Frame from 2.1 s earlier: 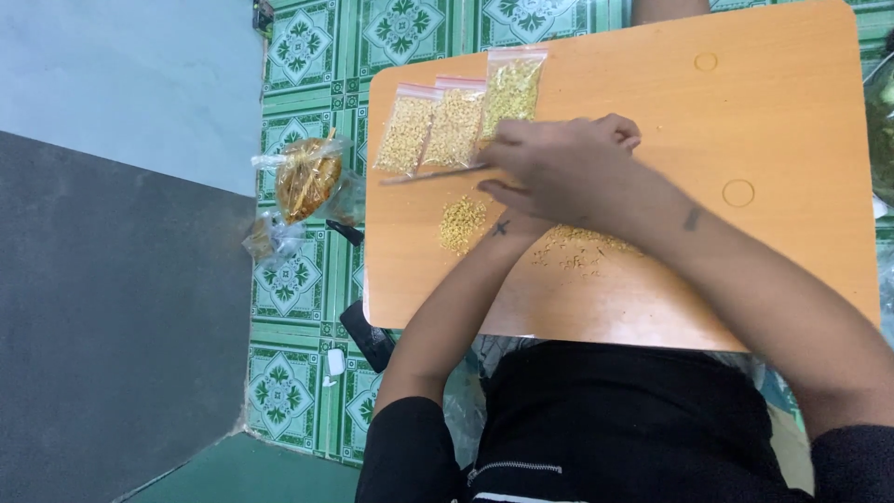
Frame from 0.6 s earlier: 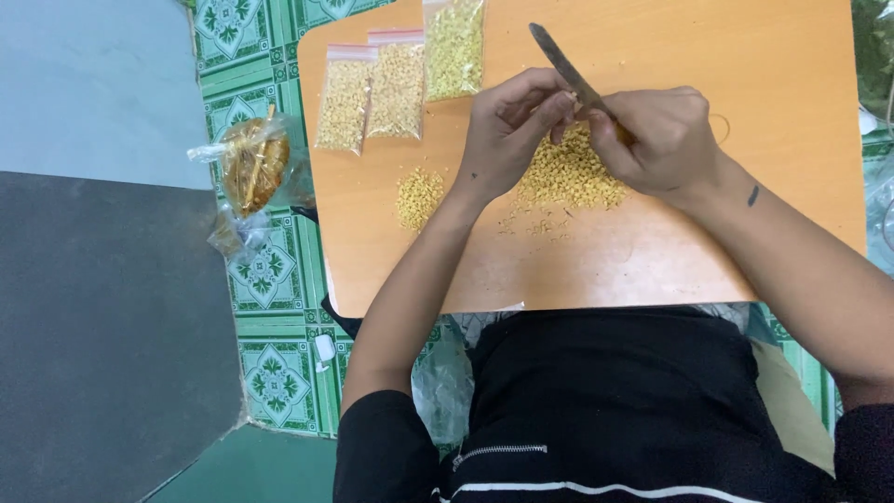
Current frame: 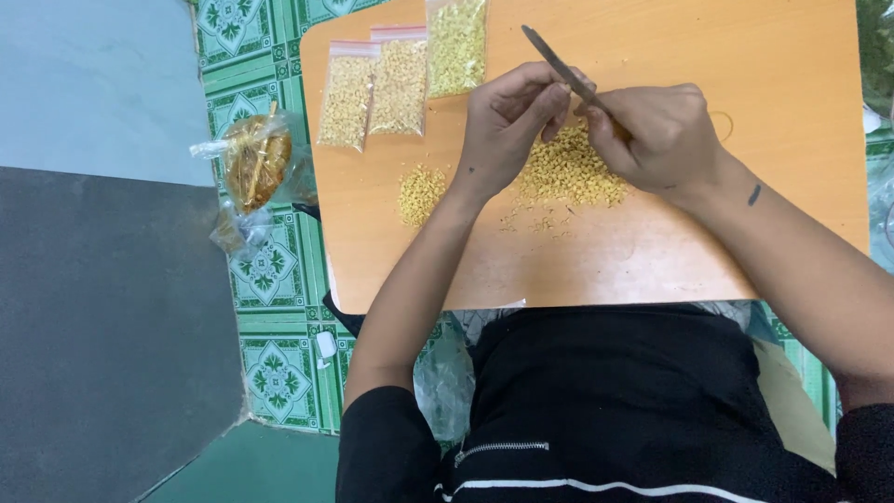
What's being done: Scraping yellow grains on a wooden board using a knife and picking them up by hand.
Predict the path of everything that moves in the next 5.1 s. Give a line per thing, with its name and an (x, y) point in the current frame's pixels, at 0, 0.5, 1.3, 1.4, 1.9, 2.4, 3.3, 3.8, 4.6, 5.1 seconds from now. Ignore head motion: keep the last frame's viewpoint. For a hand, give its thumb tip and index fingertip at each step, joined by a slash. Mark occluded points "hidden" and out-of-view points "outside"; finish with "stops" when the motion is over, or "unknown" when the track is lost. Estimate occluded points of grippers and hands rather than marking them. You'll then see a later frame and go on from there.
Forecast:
knife with yellow handle: (576, 84) (575, 85) (589, 80) (589, 81) (617, 71) (599, 77) (616, 68) (577, 95) (574, 90) (582, 91)
small yellow grain: hidden hidden (561, 80) (562, 83) (588, 100) (587, 106) (585, 102) hidden hidden (581, 103)
left hand: (564, 94)/(579, 80) (560, 90)/(574, 74) (557, 88)/(553, 63) (560, 91)/(556, 65) (577, 108)/(569, 83) (580, 114)/(577, 86) (581, 115)/(583, 100) (573, 108)/(577, 96) (574, 106)/(580, 91) (578, 114)/(579, 94)
right hand: (589, 106)/(587, 112) (592, 108)/(587, 113) (593, 104)/(590, 112) (596, 105)/(591, 111) (592, 97)/(593, 85) (592, 107)/(592, 91) (601, 96)/(604, 97) (589, 107)/(590, 106) stops

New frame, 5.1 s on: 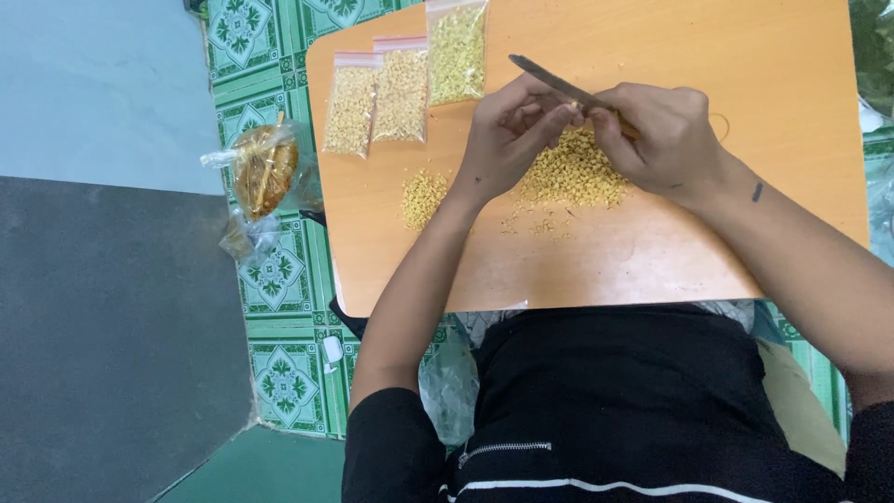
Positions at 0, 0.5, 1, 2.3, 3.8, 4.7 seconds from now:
left hand: (573, 118)/(573, 99) (572, 119)/(574, 98) (573, 116)/(575, 94) (569, 119)/(576, 101) (553, 100)/(561, 83) (555, 103)/(555, 100)

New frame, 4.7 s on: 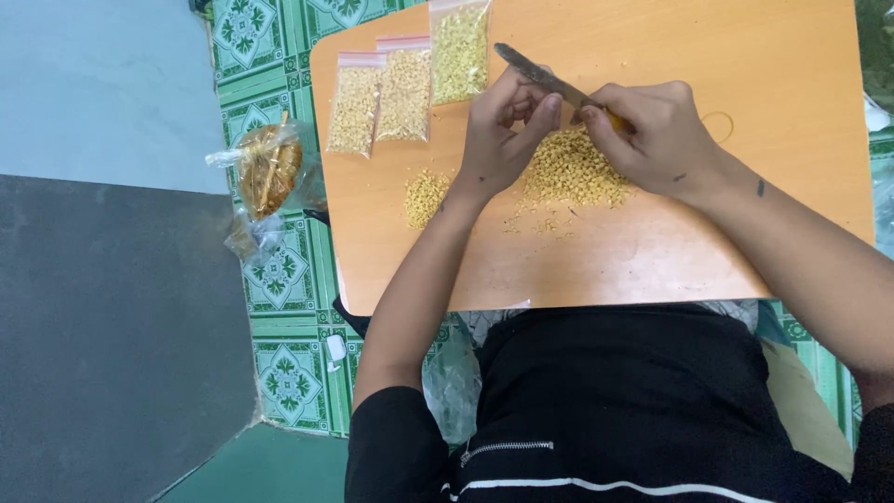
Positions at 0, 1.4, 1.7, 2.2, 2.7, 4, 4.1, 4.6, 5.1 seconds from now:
knife with yellow handle: (564, 89) (590, 61) (588, 59) (584, 64) (586, 61) (587, 71) (589, 72) (588, 75) (602, 74)
left hand: (559, 101)/(559, 98) (395, 190)/(393, 193) (403, 191)/(405, 191) (520, 221)/(514, 219) (531, 200)/(533, 198) (550, 130)/(552, 113) (555, 134)/(559, 119) (560, 135)/(564, 126) (564, 132)/(566, 126)
right hand: (586, 112)/(582, 116) (607, 80)/(596, 85) (605, 77)/(599, 86) (600, 81)/(599, 92) (603, 89)/(595, 103) (577, 133)/(577, 121) stops

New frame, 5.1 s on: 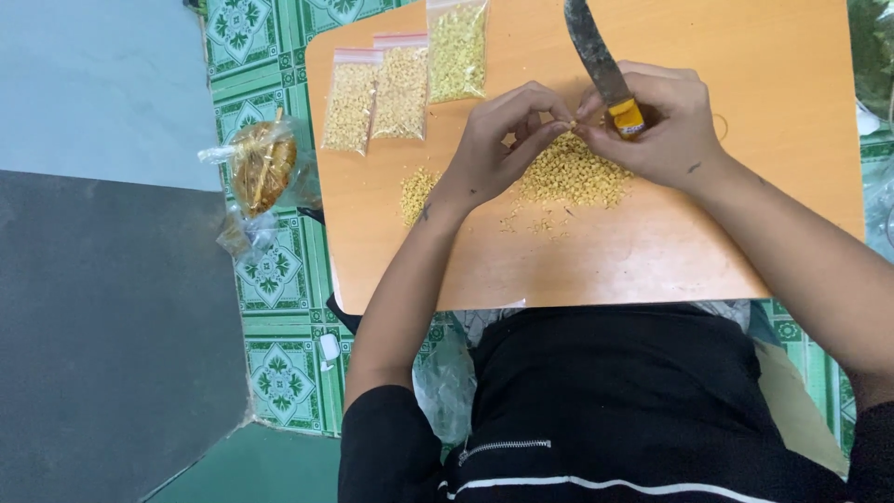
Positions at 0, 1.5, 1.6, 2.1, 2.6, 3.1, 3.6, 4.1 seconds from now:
knife with yellow handle: (605, 73) (555, 144) (554, 143) (553, 144) (554, 142) (564, 123) (567, 114) (559, 123)
small yellow grain: (571, 124) (566, 121) (566, 121) (568, 123) (567, 123) (540, 111) (524, 102) hidden
left hand: (566, 131)/(568, 124) (562, 120)/(568, 124) (561, 124)/(567, 126) (564, 124)/(567, 125) (566, 123)/(568, 127) (540, 114)/(537, 107) (527, 112)/(520, 98) (549, 129)/(548, 107)

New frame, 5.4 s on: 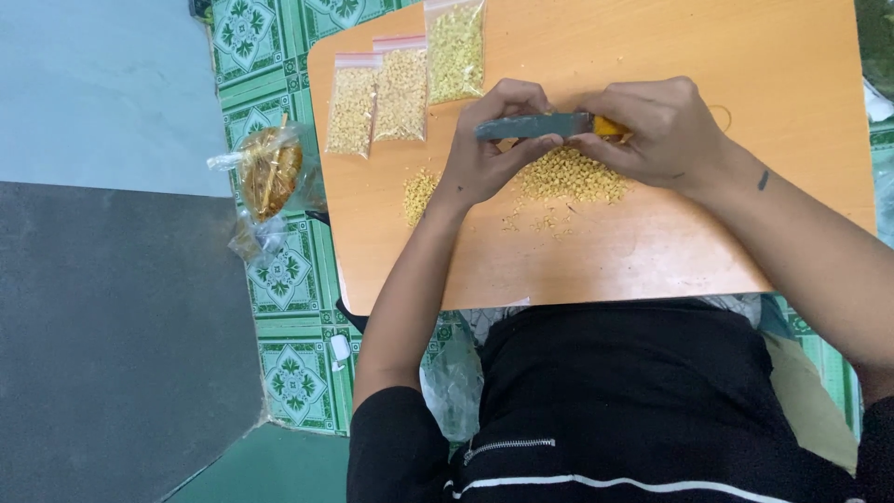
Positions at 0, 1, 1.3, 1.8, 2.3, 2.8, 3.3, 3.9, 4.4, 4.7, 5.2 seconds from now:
knife with yellow handle: (555, 126) (553, 120) (554, 119) (552, 116) (551, 112) (551, 110) (556, 111) (552, 125) (547, 145) stops
left hand: (562, 144)/(545, 109) (557, 140)/(543, 103) (561, 142)/(548, 87) (558, 135)/(552, 102) (558, 130)/(551, 99) (556, 127)/(547, 104) (538, 117)/(551, 95) (547, 122)/(547, 111) (566, 143)/(565, 130) stops
right hand: (569, 139)/(578, 114) (573, 132)/(576, 105) (571, 132)/(577, 105) (571, 129)/(577, 102) (569, 129)/(573, 100) (563, 126)/(571, 104) (564, 129)/(572, 104) (568, 140)/(571, 112) (565, 151)/(570, 126) (559, 161)/(579, 136) (560, 160)/(578, 136)

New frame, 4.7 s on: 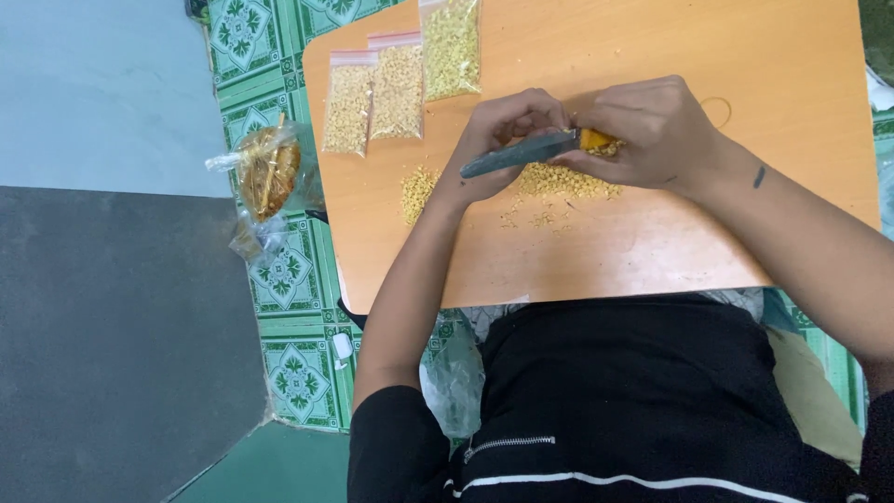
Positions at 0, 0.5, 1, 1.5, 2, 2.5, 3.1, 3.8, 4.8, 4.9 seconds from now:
knife with yellow handle: (541, 147) (540, 146) (550, 131) (570, 109) (609, 99) (612, 65) (610, 84) (617, 74) (619, 62) (618, 69)
small yellow grain: hidden hidden hidden hidden (562, 125) (555, 120) (556, 109) (562, 111) (562, 106) (561, 102)
left hand: (566, 144)/(564, 131) (562, 143)/(560, 129) (543, 135)/(544, 126) (547, 126)/(549, 115) (555, 135)/(558, 126) (551, 127)/(553, 122) (548, 118)/(555, 117) (553, 115)/(554, 103) stops
right hand: (554, 156)/(573, 130) (555, 155)/(573, 131) (565, 139)/(583, 118) (574, 127)/(574, 92) (570, 129)/(578, 120) (577, 99)/(590, 91) (573, 113)/(571, 97) (570, 109)/(576, 107) stops

